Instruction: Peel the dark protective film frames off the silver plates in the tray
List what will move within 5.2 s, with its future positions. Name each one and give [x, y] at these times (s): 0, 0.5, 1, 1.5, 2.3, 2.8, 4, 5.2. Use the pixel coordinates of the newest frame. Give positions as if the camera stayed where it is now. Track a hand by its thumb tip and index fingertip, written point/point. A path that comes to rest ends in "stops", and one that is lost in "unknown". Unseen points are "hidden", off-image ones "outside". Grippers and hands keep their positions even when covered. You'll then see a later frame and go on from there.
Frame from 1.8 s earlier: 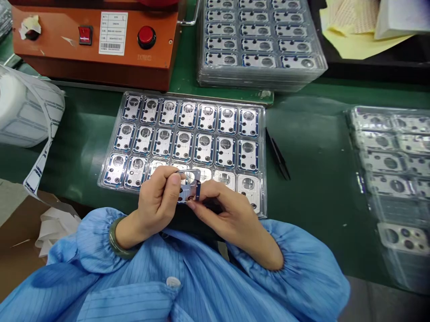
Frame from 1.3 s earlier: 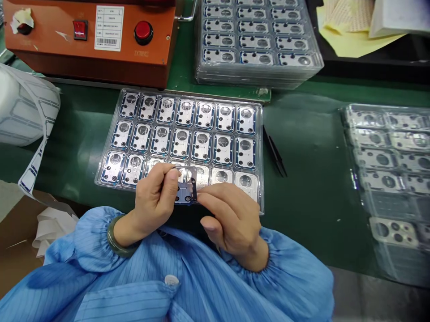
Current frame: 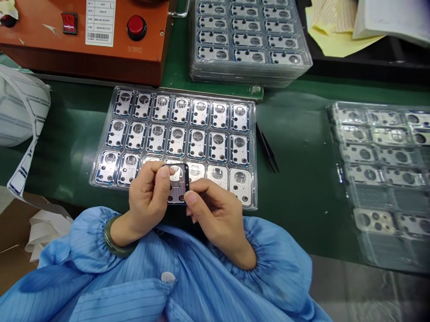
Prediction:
silver plate: [175, 182] [180, 190] [185, 201] [184, 206] [178, 205] [184, 201] [180, 182] [196, 183]
left hand: [164, 170]/[171, 174] [173, 176]/[176, 181] [181, 182]/[181, 192] [182, 182]/[181, 196] [178, 184]/[176, 190] [172, 180]/[173, 188] [169, 168]/[167, 174] [191, 179]/[198, 168]
right hand: [185, 191]/[186, 201] [189, 183]/[185, 191] [197, 179]/[192, 195] [193, 179]/[189, 194] [180, 196]/[183, 201] [187, 194]/[185, 197] [193, 183]/[185, 180] [256, 180]/[254, 175]

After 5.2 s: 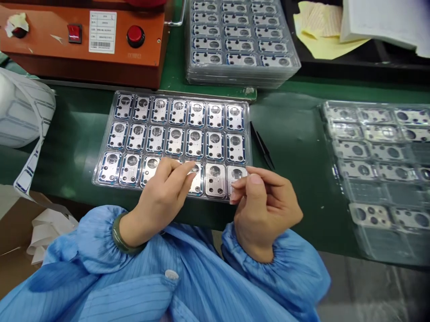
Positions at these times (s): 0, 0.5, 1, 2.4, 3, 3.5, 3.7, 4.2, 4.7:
silver plate: [194, 180] [193, 170] stops
dark film frame: hidden hidden hidden outside [165, 179] [227, 177] [228, 183] [222, 183] [219, 182]
left hand: [188, 175]/[195, 164] [15, 211]/[8, 211] unknown

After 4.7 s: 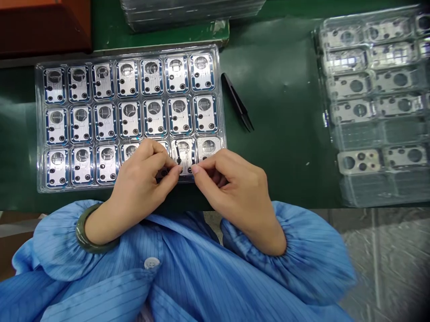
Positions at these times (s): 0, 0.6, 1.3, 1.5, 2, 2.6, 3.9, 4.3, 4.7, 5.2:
silver plate: [184, 156] [184, 156] [184, 156] [184, 156] [184, 156] [192, 129] [164, 141] [156, 155] [152, 162] [147, 168]
dark film frame: [186, 159] [185, 158] [186, 159] [186, 159] [187, 159] [185, 145] [161, 150] [153, 160] [148, 165] [144, 171]
left hand: [178, 167]/[174, 172] [176, 166]/[172, 172] [175, 169]/[173, 169] [175, 169]/[173, 169] [173, 168]/[173, 170] [160, 166]/[166, 146] [141, 156]/[146, 151] [137, 159]/[138, 168] [128, 155]/[135, 158] [122, 161]/[134, 171]
right hand: [196, 167]/[198, 176] [194, 166]/[198, 177] [199, 169]/[198, 176] [200, 169]/[199, 177] [197, 168]/[201, 178] [195, 164]/[195, 162] [170, 170]/[161, 174] [166, 177]/[157, 181] [162, 184]/[152, 185] [157, 188]/[143, 193]

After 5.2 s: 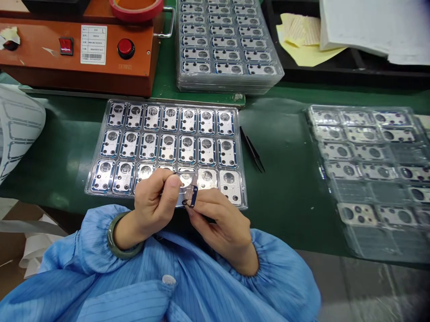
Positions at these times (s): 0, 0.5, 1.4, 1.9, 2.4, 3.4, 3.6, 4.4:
silver plate: [185, 189] [186, 188] [180, 182] [188, 189] [195, 199] [181, 195] [179, 194] [193, 181]
dark film frame: [187, 191] [188, 190] [182, 183] [189, 190] [195, 199] [182, 195] [180, 194] [193, 181]
left hand: [175, 180]/[179, 189] [174, 178]/[182, 186] [170, 167]/[177, 177] [178, 174]/[184, 183] [191, 182]/[192, 194] [182, 178]/[184, 183] [173, 178]/[181, 183] [188, 170]/[185, 156]
right hand: [190, 208]/[187, 208] [194, 210]/[191, 207] [200, 198]/[195, 188] [200, 190]/[195, 189] [204, 179]/[206, 194] [187, 198]/[193, 206] [187, 197]/[193, 206] [221, 193]/[217, 194]

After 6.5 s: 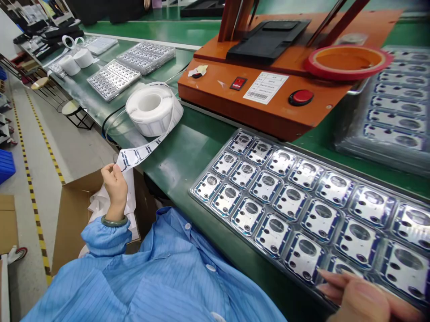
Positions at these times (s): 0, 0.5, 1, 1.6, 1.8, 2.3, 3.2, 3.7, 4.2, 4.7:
dark film frame: [124, 161] [101, 169] [191, 160] [402, 299] [420, 317] outside outside outside outside outside
left hand: [117, 166]/[114, 165] [97, 179]/[93, 179] [178, 173]/[173, 167] [371, 294]/[367, 276] [370, 290]/[379, 279] outside/[397, 301] outside outside outside outside

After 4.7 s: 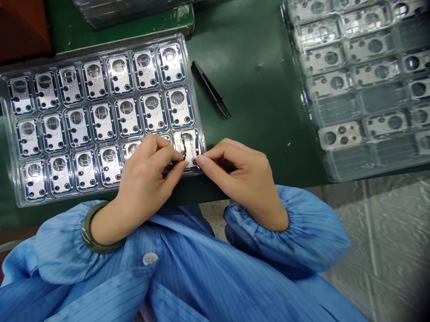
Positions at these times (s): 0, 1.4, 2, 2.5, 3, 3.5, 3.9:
silver plate: [187, 148] [187, 148] [191, 133] [175, 136] [170, 136] [158, 143] [155, 148]
dark film frame: [190, 149] [190, 151] [196, 141] [177, 142] [171, 143] [161, 150] [157, 151]
left hand: [180, 162]/[180, 161] [178, 163]/[176, 161] [169, 159]/[171, 135] [162, 158]/[170, 145] [161, 160]/[170, 147] [146, 154]/[155, 160] [143, 153]/[153, 153]
right hand: [199, 159]/[202, 169] [199, 163]/[204, 167] [201, 161]/[205, 161] [186, 163]/[184, 163] [181, 163]/[179, 163] [174, 166]/[170, 167] [171, 169]/[167, 170]

